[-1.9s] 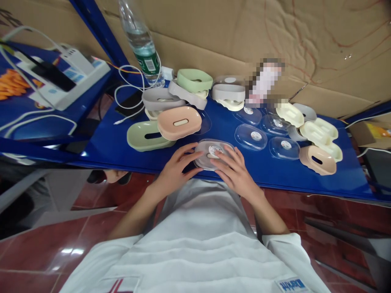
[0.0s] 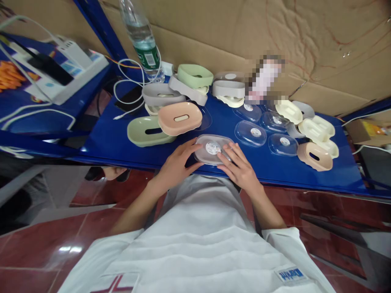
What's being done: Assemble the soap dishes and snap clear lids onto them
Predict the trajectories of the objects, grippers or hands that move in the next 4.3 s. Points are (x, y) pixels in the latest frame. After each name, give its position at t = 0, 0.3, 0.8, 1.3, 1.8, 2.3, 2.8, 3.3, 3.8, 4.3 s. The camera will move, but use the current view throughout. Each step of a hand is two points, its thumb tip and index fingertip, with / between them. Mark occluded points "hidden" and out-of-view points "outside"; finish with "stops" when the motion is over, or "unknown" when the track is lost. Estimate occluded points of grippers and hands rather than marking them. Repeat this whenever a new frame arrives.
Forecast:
gray soap dish: (213, 152) (213, 151) (215, 147) (215, 151) (220, 156) (217, 155) (216, 156) (229, 153) (374, 146) (347, 129)
clear lid: (213, 148) (213, 147) (215, 143) (215, 147) (220, 152) (218, 151) (216, 151) (231, 148) (376, 142) (348, 126)
left hand: (203, 163)/(202, 145) (204, 162)/(203, 143) (203, 160)/(203, 140) (204, 162)/(203, 141) (204, 165)/(204, 147) (203, 165)/(204, 144) (204, 165)/(203, 147) (203, 168)/(202, 141) (204, 165)/(208, 154) (204, 163)/(207, 155)
right hand: (220, 168)/(219, 154) (221, 166)/(220, 149) (225, 161)/(219, 145) (222, 162)/(219, 145) (225, 167)/(226, 146) (225, 166)/(224, 147) (225, 166)/(220, 151) (234, 165)/(237, 148) (367, 137)/(380, 144) (340, 130)/(344, 126)

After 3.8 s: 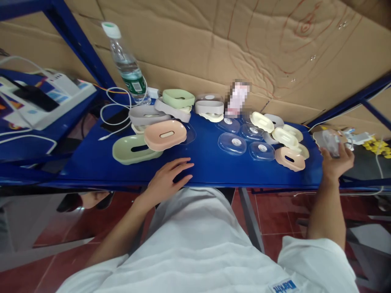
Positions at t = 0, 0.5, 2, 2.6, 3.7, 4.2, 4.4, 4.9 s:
gray soap dish: (330, 144) (308, 133) (301, 134) stops
clear lid: (331, 141) (309, 130) (302, 131) stops
green soap dish: (136, 149) (136, 149) (171, 166) (176, 160) (197, 166) (198, 168) (196, 169) (197, 165)
peach soap dish: (166, 135) (166, 135) (169, 135) (168, 134) (226, 124) stops
clear lid: (232, 143) (232, 143) (232, 143) (232, 143) (230, 142) (211, 144) (214, 145) (216, 142)
left hand: (190, 175)/(193, 166) (190, 174)/(193, 167) (167, 179)/(169, 173) (172, 173)/(174, 165) (194, 180)/(198, 171) (190, 183)/(195, 174) (189, 183)/(191, 177) (177, 157)/(180, 149)
right hand: (325, 137)/(337, 143) (305, 134)/(308, 130) (177, 146)/(169, 136) (176, 143)/(176, 140) (226, 154)/(226, 141) (220, 163)/(216, 153) (220, 160)/(218, 153) (205, 181)/(198, 172)

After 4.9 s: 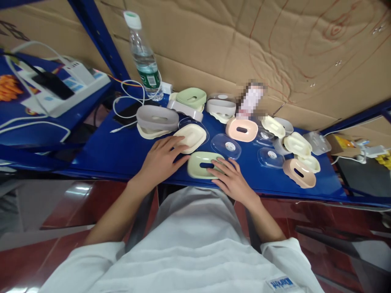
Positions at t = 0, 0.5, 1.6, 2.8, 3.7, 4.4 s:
green soap dish: (206, 165) (217, 162) (210, 168) (207, 167) (206, 166) (330, 166)
cream soap dish base: (190, 138) (196, 176) hidden hidden hidden hidden
clear lid: (226, 146) (226, 146) (227, 148) (231, 145) (210, 162) (331, 164)
left hand: (187, 155)/(190, 148) (180, 182)/(186, 178) (198, 181)/(200, 158) (197, 180)/(199, 168) (198, 178)/(199, 154) (196, 174)/(200, 165)
right hand: (213, 182)/(206, 172) (224, 181)/(217, 169) (231, 160)/(232, 147) (227, 155)/(231, 145) (206, 182)/(199, 163) (323, 160)/(335, 164)

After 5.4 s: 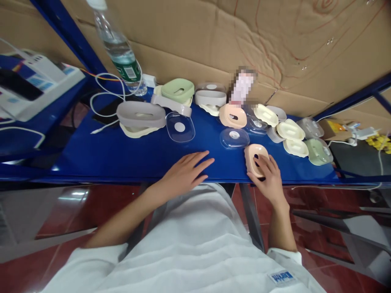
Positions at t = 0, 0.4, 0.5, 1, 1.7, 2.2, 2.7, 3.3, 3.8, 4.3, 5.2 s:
peach soap dish: (257, 160) (231, 162) (224, 159) (214, 157) (194, 166) (193, 163) (197, 164) (198, 163) (198, 163) (201, 165) (199, 167)
clear lid: (235, 138) (235, 138) (235, 138) (235, 138) (235, 138) (229, 140) (229, 146) (202, 159) (198, 159) (199, 161) (198, 164)
cream soap dish base: (137, 131) (137, 131) (137, 131) (141, 133) (192, 180) hidden hidden hidden hidden hidden hidden
left hand: (205, 173)/(213, 159) (193, 161)/(200, 144) (174, 151)/(175, 131) (145, 143)/(142, 135) (185, 185)/(189, 165) (184, 181)/(191, 169) (188, 180)/(194, 171) (191, 179)/(182, 153) (191, 179)/(183, 154) (195, 180)/(186, 155) (195, 184)/(188, 159)
right hand: (250, 174)/(254, 159) (238, 179)/(229, 167) (232, 176)/(224, 163) (222, 173)/(216, 162) (212, 180)/(197, 175) (227, 154)/(228, 139) (210, 176)/(203, 161) (214, 174)/(208, 158) (206, 175)/(197, 159) (207, 175)/(200, 160) (205, 184)/(199, 163)

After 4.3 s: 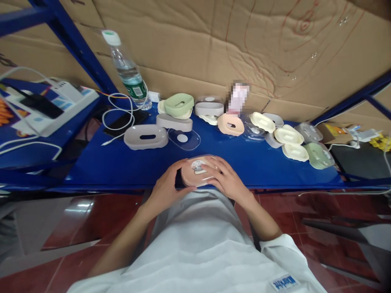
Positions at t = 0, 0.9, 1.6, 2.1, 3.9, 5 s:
peach soap dish: (200, 172) (200, 174) (211, 166) (283, 163) (286, 163) (288, 161)
clear lid: (199, 168) (198, 170) (212, 162) (285, 161) (288, 160) (290, 159)
cream soap dish base: (295, 152) (295, 152) (295, 152) (295, 152) (293, 142) (202, 164)
left hand: (196, 187)/(187, 162) (195, 190)/(189, 166) (194, 187)/(190, 162) (193, 182)/(195, 172) (193, 184)/(196, 176) (194, 177)/(194, 172)
right hand: (207, 181)/(200, 166) (205, 189)/(199, 170) (218, 179)/(216, 161) (282, 175)/(294, 162) (283, 144)/(289, 140) (286, 158)/(288, 152)

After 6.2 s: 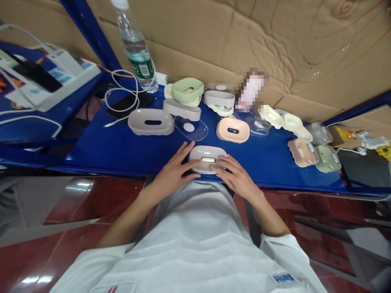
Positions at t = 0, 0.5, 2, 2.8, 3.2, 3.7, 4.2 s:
peach soap dish: (233, 130) (233, 130) (233, 130) (233, 130) (232, 131) (201, 158) (188, 145)
clear lid: (191, 128) (191, 128) (204, 160) (279, 152) (290, 148) stops
gray soap dish: (208, 160) (201, 158) (203, 164) (276, 154) (288, 151) stops
cream soap dish base: (221, 110) (221, 110) (221, 110) (221, 110) (221, 110) (221, 110) (217, 126)
left hand: (198, 174)/(201, 164) (193, 172)/(194, 164) (195, 178)/(192, 158) (195, 170)/(198, 160) (195, 171)/(198, 156) (196, 172)/(200, 160) (179, 160)/(185, 151)
right hand: (218, 178)/(208, 170) (221, 141)/(211, 135) (213, 177)/(202, 166) (273, 165)/(278, 151) (234, 146)/(229, 139) (227, 123)/(225, 113) (227, 139)/(224, 134)

